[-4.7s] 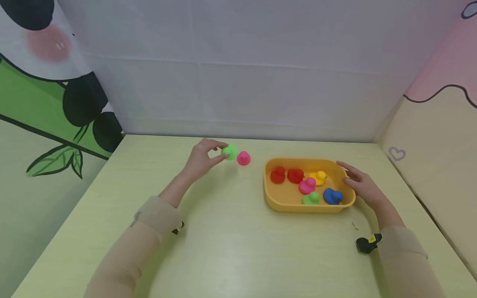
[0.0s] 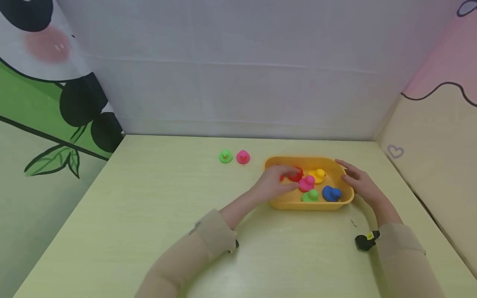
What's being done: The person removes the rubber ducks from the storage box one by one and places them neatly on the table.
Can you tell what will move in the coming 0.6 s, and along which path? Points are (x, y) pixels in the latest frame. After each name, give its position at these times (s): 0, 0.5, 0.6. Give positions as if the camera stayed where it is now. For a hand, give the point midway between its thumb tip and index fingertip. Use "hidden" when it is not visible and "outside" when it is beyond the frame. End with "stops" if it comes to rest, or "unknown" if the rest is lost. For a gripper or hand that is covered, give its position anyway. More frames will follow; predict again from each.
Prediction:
left hand: (293, 179) (305, 186) (306, 185)

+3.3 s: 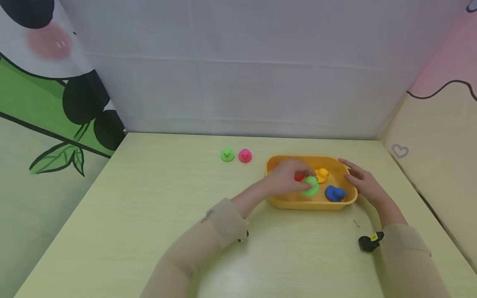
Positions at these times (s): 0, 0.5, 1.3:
green rubber duck: (310, 186) (304, 174) (281, 177)
left hand: (306, 181) (299, 170) (276, 174)
right hand: (334, 167) (333, 157) (334, 162)

